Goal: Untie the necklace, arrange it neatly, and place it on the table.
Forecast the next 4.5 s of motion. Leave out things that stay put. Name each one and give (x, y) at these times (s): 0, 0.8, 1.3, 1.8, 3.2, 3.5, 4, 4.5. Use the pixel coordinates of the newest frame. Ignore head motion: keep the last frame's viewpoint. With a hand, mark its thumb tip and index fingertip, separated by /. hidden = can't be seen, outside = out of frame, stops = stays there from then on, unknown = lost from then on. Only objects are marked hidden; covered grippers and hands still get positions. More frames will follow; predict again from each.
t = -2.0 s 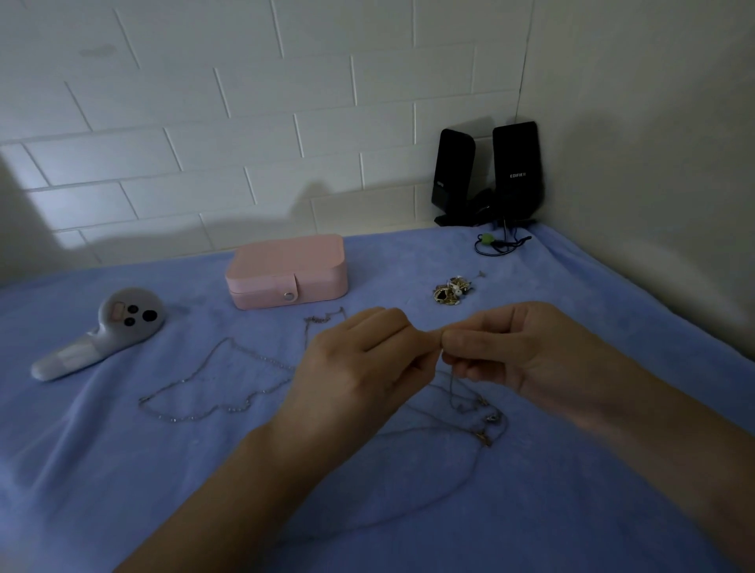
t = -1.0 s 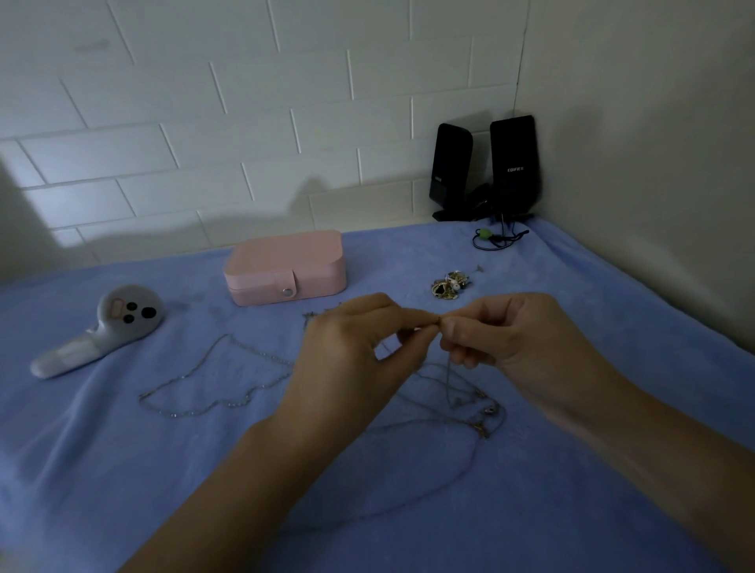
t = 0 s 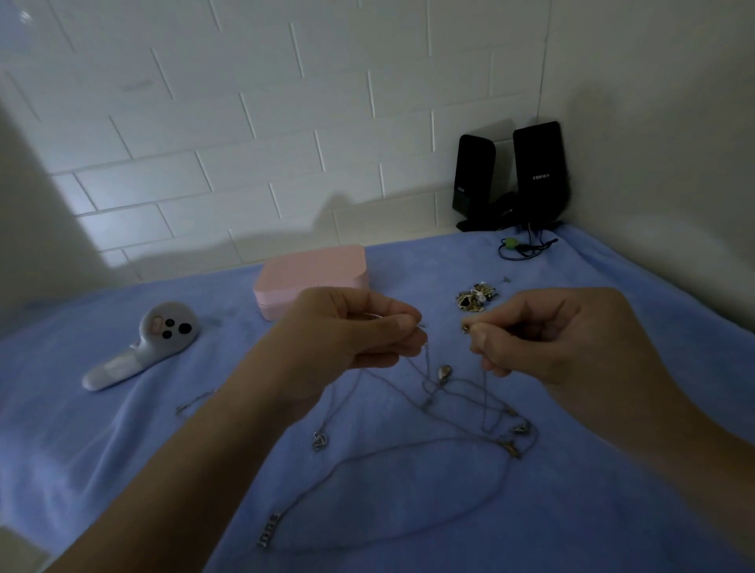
necklace with oval pendant: (454, 378) (450, 381) (451, 378) (459, 375) (463, 368) (465, 366) (466, 354) (521, 382)
left hand: (414, 325)/(421, 320) (427, 328)/(433, 327) (441, 319)/(448, 318) (448, 316)/(455, 315) (470, 316)/(476, 315) (476, 319)/(485, 319) (453, 306)/(464, 301) (480, 282)/(486, 294)
right hand: (467, 335)/(467, 345) (473, 348)/(460, 333) (453, 347)/(469, 328) (453, 346)/(460, 335) (449, 344)/(465, 335) (474, 338)/(469, 324) (486, 311)/(476, 286) (491, 306)/(466, 325)

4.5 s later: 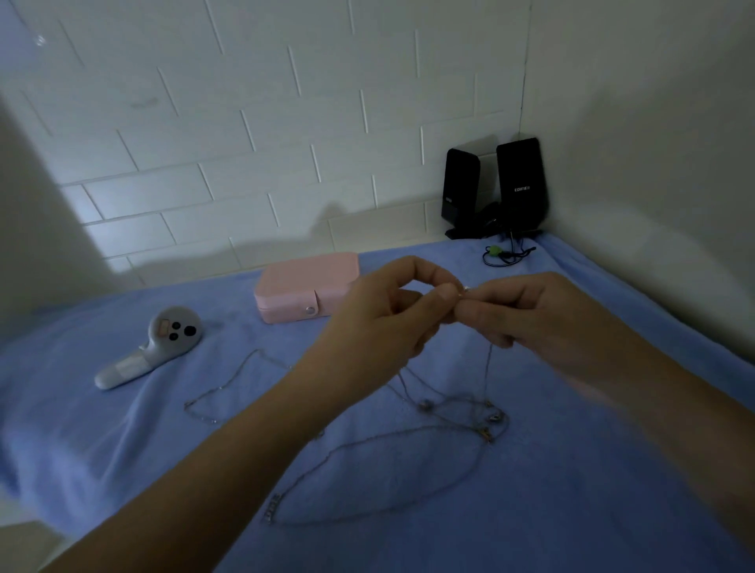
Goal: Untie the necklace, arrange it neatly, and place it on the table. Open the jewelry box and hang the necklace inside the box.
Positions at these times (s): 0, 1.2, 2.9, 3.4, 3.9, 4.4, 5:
pink jewelry box: (307, 287) (307, 287) (300, 272) (302, 274) (305, 275) (303, 262) (302, 269)
necklace with oval pendant: (486, 372) (646, 551) (470, 490) stops
left hand: (452, 288)/(458, 298) (474, 433)/(487, 420) unknown
right hand: (459, 308)/(440, 324) (507, 311)/(508, 323) (334, 308)/(347, 255) (336, 308)/(349, 257) (338, 302)/(349, 253) (344, 265)/(356, 254) (339, 293)/(341, 278)

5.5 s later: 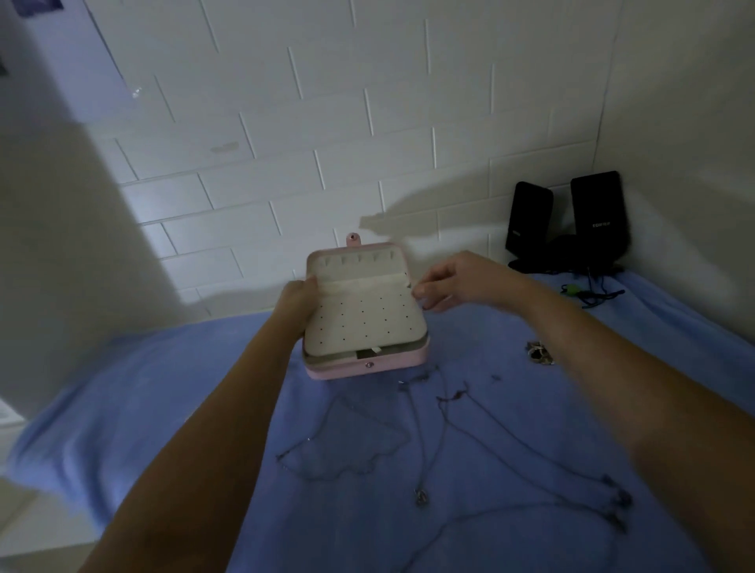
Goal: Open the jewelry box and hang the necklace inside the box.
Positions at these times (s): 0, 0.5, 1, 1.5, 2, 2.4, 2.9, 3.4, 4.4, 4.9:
pink jewelry box: (363, 313) (353, 364) (398, 503) (408, 540) (412, 512) (414, 510) (411, 516) stops
thin necklace with small pendant: (527, 454) (534, 467) (523, 464) (451, 338) (411, 307) (329, 334) (286, 349) (252, 341) (212, 456) (180, 489)
left hand: (317, 275)/(318, 291) (295, 316)/(294, 334) (299, 427)/(321, 448) (316, 443)/(296, 402) (333, 447)/(350, 437) (354, 449)/(348, 450) (367, 455)/(340, 458) (347, 444)/(344, 464) (345, 450)/(342, 468) (351, 451)/(326, 485)
right hand: (416, 294)/(414, 297) (447, 402)/(452, 401) (465, 325)/(471, 334) (427, 207)/(433, 217) (353, 150)/(362, 153) (309, 184)/(316, 188) (270, 183)/(276, 187) (234, 141)/(241, 148) (227, 239)/(233, 247) (232, 287)/(235, 289)

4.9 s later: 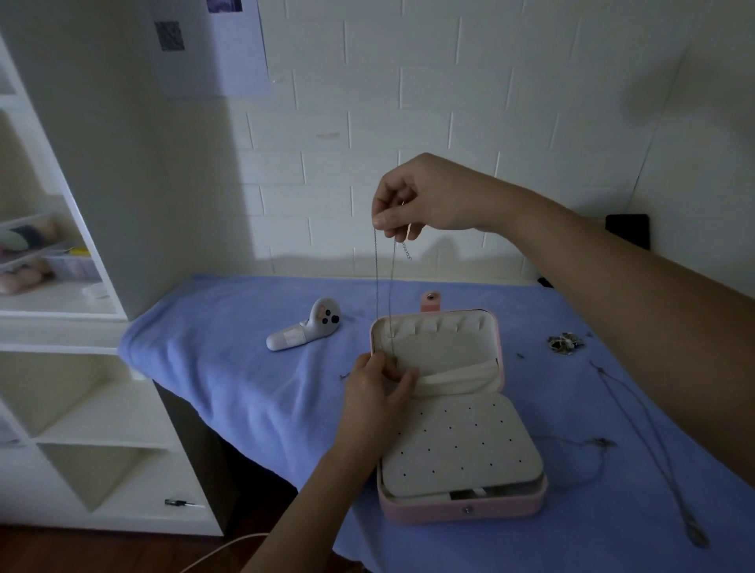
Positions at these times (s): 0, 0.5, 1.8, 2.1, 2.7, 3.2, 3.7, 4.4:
thin necklace with small pendant: (386, 301) (389, 313) (391, 346) (392, 348) (392, 350) (391, 345) (391, 342) (399, 354)
left hand: (414, 369)/(395, 386) (414, 368)/(393, 386) (413, 367)/(393, 386) (413, 368)/(393, 387) (412, 371)/(394, 385) (408, 370)/(406, 365) (407, 371)/(398, 355) (396, 353)/(386, 343)
right hand: (375, 224)/(379, 225) (380, 259)/(381, 258) (384, 322)/(388, 321) (385, 318)/(392, 323) (396, 324)/(397, 330) (391, 319)/(394, 328) (392, 339)/(396, 344) (415, 346)/(413, 337)

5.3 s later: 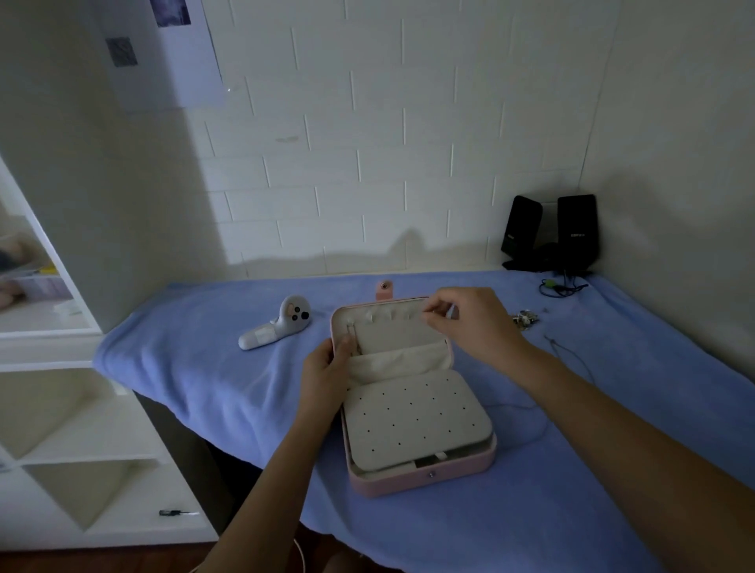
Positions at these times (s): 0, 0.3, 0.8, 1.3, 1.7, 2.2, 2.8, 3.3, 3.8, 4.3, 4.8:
pink jewelry box: (408, 396) (406, 396) (383, 380) (378, 382) (425, 398) (445, 408) stops
thin necklace with small pendant: (353, 338) (353, 338) (342, 323) (332, 325) (376, 335) (394, 344) stops
necklace with lettered pendant: (519, 423) (519, 423) (508, 434) (502, 377) (527, 325) (499, 235) (426, 250) (382, 268) (384, 284) (376, 303) (387, 322)
left hand: (349, 332)/(344, 364) (344, 339)/(351, 367) (328, 313)/(340, 340) (320, 316)/(328, 334) (363, 323)/(381, 342) (384, 336)/(392, 361) (391, 345)/(403, 352) (389, 344)/(396, 358) stops
right hand: (425, 315)/(421, 316) (426, 319)/(425, 325) (528, 413)/(542, 402) (516, 306)/(532, 316) (493, 246)/(499, 251) (469, 146)/(481, 152) (408, 178)/(418, 183) (383, 204)/(391, 206) (408, 234)/(393, 243) (401, 264)/(391, 263) (403, 308)/(399, 307)

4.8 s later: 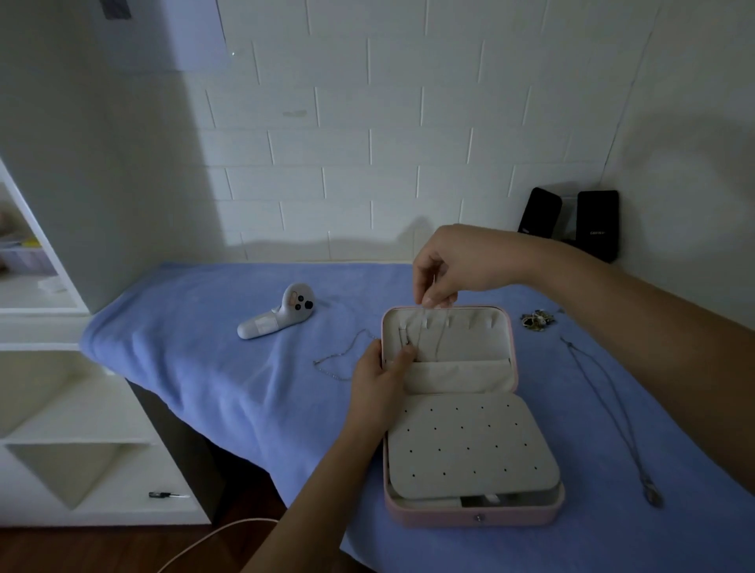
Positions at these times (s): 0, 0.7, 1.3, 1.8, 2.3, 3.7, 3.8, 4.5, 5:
pink jewelry box: (465, 416) (465, 417) (466, 416) (465, 418) (465, 418) (244, 391) (251, 390) (305, 381) (350, 373)
thin necklace with small pendant: (403, 337) (403, 337) (403, 337) (403, 337) (403, 337) (197, 333) (204, 331) (252, 321) (291, 312)
necklace with lettered pendant: (431, 334) (424, 339) (425, 340) (424, 338) (427, 340) (221, 329) (227, 327) (274, 316) (312, 308)
short silver chain: (341, 356) (341, 356) (341, 356) (341, 356) (341, 356) (341, 356) (341, 356) (348, 355) (386, 250)
left hand: (407, 345)/(408, 353) (407, 344)/(405, 360) (407, 344)/(405, 360) (406, 343)/(406, 353) (412, 350)/(410, 347) (188, 341)/(179, 352) unknown
right hand: (422, 306)/(418, 304) (412, 313)/(416, 317) (415, 315)/(415, 314) (423, 308)/(427, 309) (422, 370)/(442, 369) (371, 333)/(348, 334) (346, 344)/(334, 342) (330, 327)/(328, 331) (391, 217)/(387, 217)

